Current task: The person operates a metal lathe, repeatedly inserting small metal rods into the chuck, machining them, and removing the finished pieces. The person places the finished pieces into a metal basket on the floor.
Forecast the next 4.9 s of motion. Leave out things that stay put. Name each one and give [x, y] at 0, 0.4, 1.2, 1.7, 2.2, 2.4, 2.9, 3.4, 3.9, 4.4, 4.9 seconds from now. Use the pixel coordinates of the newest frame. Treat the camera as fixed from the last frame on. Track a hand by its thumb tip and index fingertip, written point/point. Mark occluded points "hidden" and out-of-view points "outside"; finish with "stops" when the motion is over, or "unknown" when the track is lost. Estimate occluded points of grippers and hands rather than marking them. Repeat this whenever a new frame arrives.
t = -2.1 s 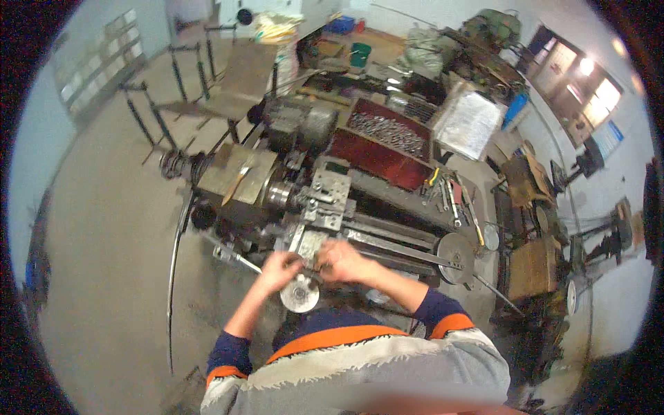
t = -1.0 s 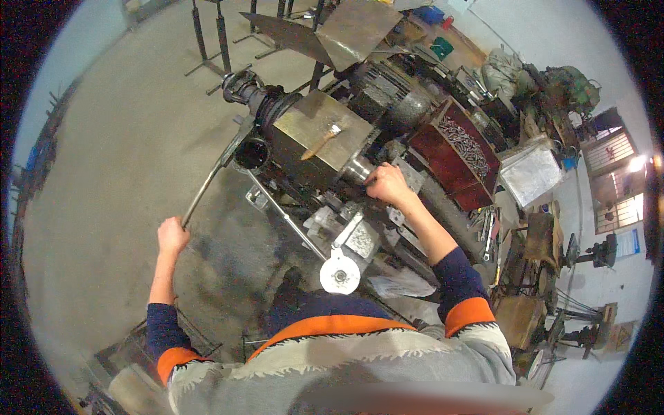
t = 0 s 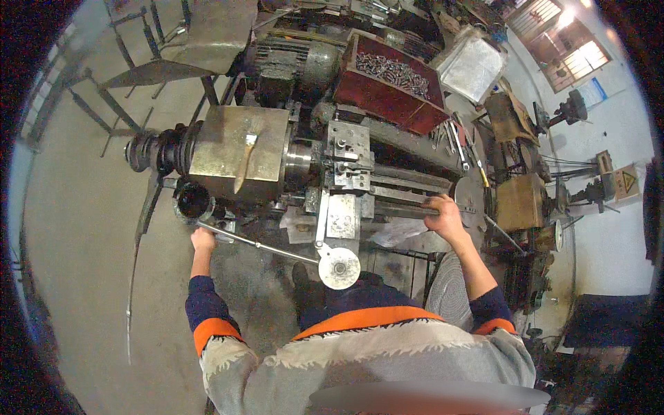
long metal clamping lever: [136, 254] [136, 254] [136, 254] [136, 254] [136, 254] [136, 254] [136, 254] [136, 254] [136, 254] [136, 254] [142, 268]
steel lever with brass disc: [275, 250] [275, 250] [280, 254] [280, 249] [275, 287] [276, 286] [279, 283] [282, 278] [274, 283] stops
feed lever with gray disc: [485, 216] [487, 218] [471, 224] [474, 224] [475, 222] [474, 222] [480, 218] [487, 213] stops
lathe tool carriage: [348, 166] [333, 164] [326, 164] [330, 162] [329, 176] [332, 174] [337, 169] [344, 168] [345, 175] stops
left hand: [213, 238]/[210, 233] [207, 235]/[203, 235] [214, 226]/[213, 225] [216, 227]/[213, 226] [218, 295]/[219, 295] [217, 294]/[214, 291] [215, 289]/[216, 288] [198, 266]/[198, 271] [223, 229]/[218, 232] [223, 230]/[218, 230] [125, 278]/[120, 276]
right hand: [430, 218]/[426, 206] [485, 221]/[489, 212] [470, 254]/[475, 254] [473, 252]/[479, 253] [476, 246]/[480, 249] [473, 250]/[476, 253] [483, 237]/[488, 238] [487, 226]/[496, 217] [456, 284]/[459, 283] [453, 213]/[452, 202] [318, 161]/[316, 156]

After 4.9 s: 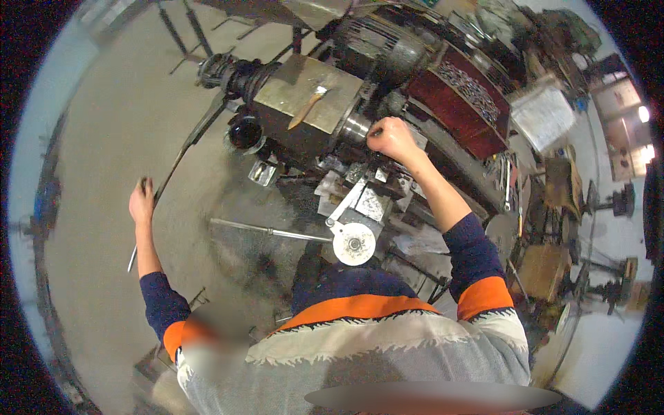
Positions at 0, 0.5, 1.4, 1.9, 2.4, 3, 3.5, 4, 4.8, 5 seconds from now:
long metal clamping lever: [169, 176] [203, 203] [204, 195] [204, 195] [202, 186] [176, 139] [183, 169] stops
feed lever with gray disc: [511, 265] [511, 265] [511, 265] [511, 265] [511, 265] [511, 265] [511, 265] [503, 258] [490, 263] [491, 264]
lathe tool carriage: [389, 171] [389, 171] [389, 171] [389, 171] [389, 171] [389, 171] [389, 171] [395, 161] [402, 160] [406, 159]
small hollow metal rod: hidden hidden [377, 166] [371, 137] [366, 131] [378, 136] [368, 138] stops
left hand: [148, 179]/[144, 177] [192, 240]/[189, 245] [371, 163]/[380, 168] [281, 155]/[280, 154] [200, 228]/[190, 226] [165, 170]/[165, 162] [247, 174]/[249, 170] [208, 212]/[206, 211] [199, 214]/[202, 217] [198, 213]/[201, 214]
right hand: [373, 140]/[374, 136] [365, 137]/[365, 133] [387, 192]/[382, 175] [380, 148]/[375, 139] [363, 138]/[368, 134] [382, 147]/[381, 137] [477, 233]/[480, 223] [505, 269]/[512, 261] [481, 289]/[484, 288] [481, 289]/[485, 290]

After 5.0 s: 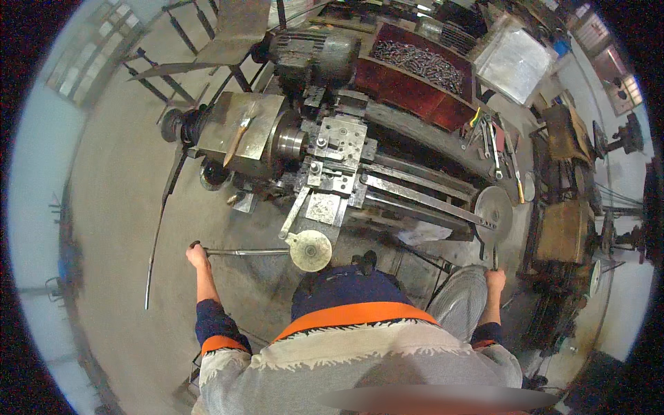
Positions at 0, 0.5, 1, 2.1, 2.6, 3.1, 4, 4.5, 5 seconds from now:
steel lever with brass disc: [255, 251] [265, 246] [268, 220] [239, 233] stops
feed lever with gray disc: [495, 244] [501, 246] [496, 249] [506, 227] stops
lathe tool carriage: [337, 159] [342, 156] [343, 146] [367, 147] stops
small hollow metal rod: [309, 146] [309, 146] [309, 146] [309, 146] [309, 146] [309, 146] [360, 215] [417, 232] [417, 223]
left hand: [197, 244]/[200, 245] [212, 240]/[215, 240] [228, 192]/[226, 191] [212, 209]/[206, 207] [217, 207]/[211, 206] [139, 218]/[134, 211] [300, 246]/[298, 225] [439, 237]/[445, 225] [437, 229]/[439, 217]
right hand: [490, 272]/[494, 272] [500, 263]/[506, 265] [494, 271]/[498, 274] [468, 280]/[478, 274] [456, 282]/[457, 279] [366, 154]/[358, 134] [409, 244]/[384, 226] [460, 267]/[442, 243] [459, 261]/[442, 234]

